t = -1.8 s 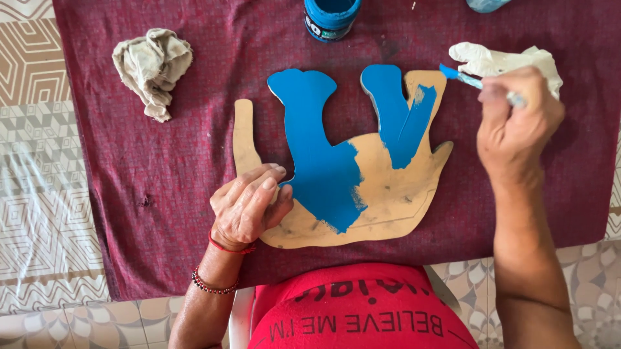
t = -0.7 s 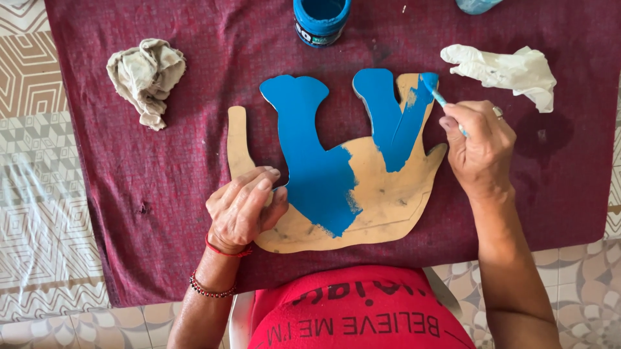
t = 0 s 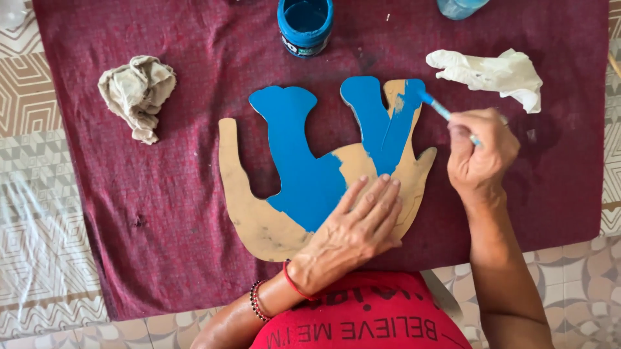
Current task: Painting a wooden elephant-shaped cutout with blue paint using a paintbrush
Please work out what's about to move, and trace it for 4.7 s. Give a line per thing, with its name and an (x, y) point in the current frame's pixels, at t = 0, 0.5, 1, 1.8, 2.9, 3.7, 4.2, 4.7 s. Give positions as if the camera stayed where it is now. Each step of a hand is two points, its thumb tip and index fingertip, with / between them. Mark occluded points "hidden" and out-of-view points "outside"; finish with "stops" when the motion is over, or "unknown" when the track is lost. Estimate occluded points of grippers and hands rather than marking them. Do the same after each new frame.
paintbrush with pale handle: (445, 113) (435, 108) (431, 114) (418, 97) (419, 94) (416, 100) (434, 100) (432, 98)
left hand: (405, 238)/(401, 199) (398, 235)/(410, 220) (404, 241)/(406, 214) (404, 241)/(399, 208) stops
right hand: (458, 127)/(455, 118) (437, 126)/(443, 112) (439, 128)/(439, 114) (428, 95)/(425, 93) (433, 93)/(430, 91) (429, 96)/(426, 101) (454, 94)/(446, 100) (449, 92)/(448, 101)

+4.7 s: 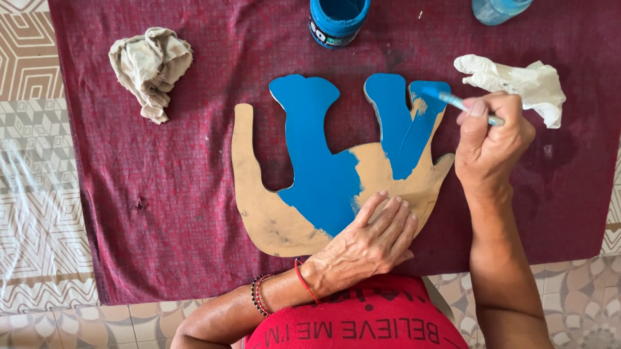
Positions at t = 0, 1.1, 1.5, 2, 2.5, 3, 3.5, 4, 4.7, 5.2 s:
paintbrush with pale handle: (461, 105) (451, 105) (447, 109) (445, 119) (445, 131) (450, 137) (452, 107) (453, 101) (461, 83) (463, 90)
right hand: (481, 100)/(476, 109) (468, 100)/(463, 109) (461, 103)/(456, 109) (458, 112)/(457, 117) (458, 123)/(458, 128) (467, 109)/(455, 127) (466, 84)/(462, 99) (469, 79)/(471, 92) (474, 64)/(477, 78) (465, 103)/(473, 90)

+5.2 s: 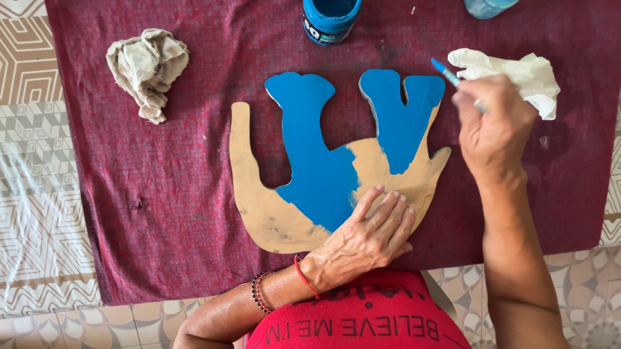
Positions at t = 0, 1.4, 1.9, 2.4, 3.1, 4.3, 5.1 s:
paintbrush with pale handle: (456, 82) (433, 166) (434, 183) (448, 143) (459, 115) (443, 124) (426, 187)
left hand: (414, 240)/(411, 210) (415, 240)/(411, 210) (416, 241)/(411, 210) (416, 242)/(411, 212) (417, 240)/(411, 211) (418, 241)/(411, 210) (413, 255)/(405, 228)
right hand: (457, 95)/(465, 82) (431, 182)/(435, 167) (440, 195)/(437, 182) (463, 129)/(457, 132) (475, 100)/(471, 105) (444, 144)/(448, 128) (438, 202)/(431, 186)

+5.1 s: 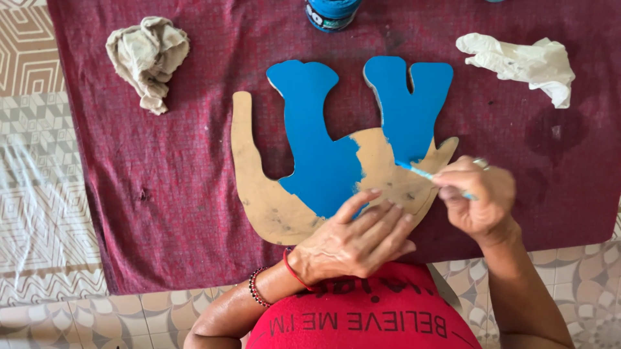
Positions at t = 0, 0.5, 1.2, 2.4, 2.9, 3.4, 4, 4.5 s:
paintbrush with pale handle: (432, 177) (404, 157) (406, 190) (432, 131) (408, 199) (393, 159) (393, 185) (386, 157)
left hand: (418, 246)/(410, 218) (364, 216)/(361, 199) (363, 230)/(358, 215) (366, 236)/(357, 218) (365, 241)/(359, 222) (361, 243)/(355, 222) (362, 246)/(355, 224) (363, 249)/(353, 224)
right hand: (444, 193)/(437, 176) (402, 181)/(407, 161) (409, 214)/(409, 196) (441, 154)/(440, 134) (407, 223)/(409, 204) (389, 182)/(392, 165) (388, 206)/(397, 195) (384, 155)/(387, 155)

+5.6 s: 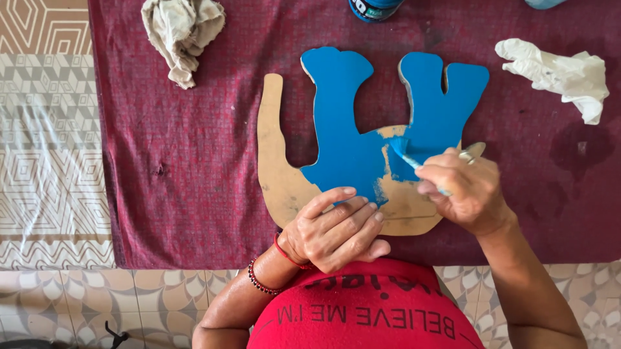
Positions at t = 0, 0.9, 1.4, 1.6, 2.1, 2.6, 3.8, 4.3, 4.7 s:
paintbrush with pale handle: (418, 167) (491, 13) (438, 21) (435, 44) (420, 73) (421, 78) (421, 72) (488, 58) (511, 65)
blue paint jar with black label: (375, 9) (375, 9) (414, 7) (410, 33) (411, 68) (418, 74) (419, 70) stops
left hand: (390, 249)/(381, 221) (398, 42)/outside (401, 33)/outside (402, 43)/outside (397, 65)/outside (399, 77)/outside (408, 81)/outside (412, 76)/outside (413, 80)/outside
right hand: (415, 190)/(416, 172) (528, 12)/(502, 6) (440, 26)/(433, 2) (435, 40)/(432, 36) (419, 68)/(416, 67) (419, 72)/(413, 72) (427, 68)/(415, 60) (539, 38)/(511, 43) (569, 54)/(543, 56)

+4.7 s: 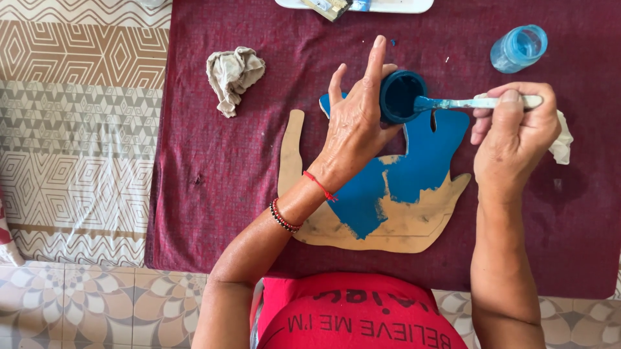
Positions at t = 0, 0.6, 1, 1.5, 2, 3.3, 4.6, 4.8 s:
paintbrush with pale handle: (475, 103) (491, 148) (427, 186) (412, 188) (406, 189) (416, 180) (394, 207) (399, 185)
blue paint jar with black label: (402, 96) (391, 60) (370, 50) (368, 70) stops
left hand: (407, 114)/(377, 50) (416, 90)/(369, 26) (381, 68)/(353, 22) (394, 210)/(405, 193) (355, 235)/(364, 222) (356, 236)/(360, 225) stops
right hand: (514, 96)/(497, 97) (533, 147)/(511, 145) (436, 201)/(434, 191) (416, 205)/(415, 195) (408, 210)/(406, 196) (416, 195)/(417, 186) (401, 227)/(399, 216) (403, 203)/(401, 191)

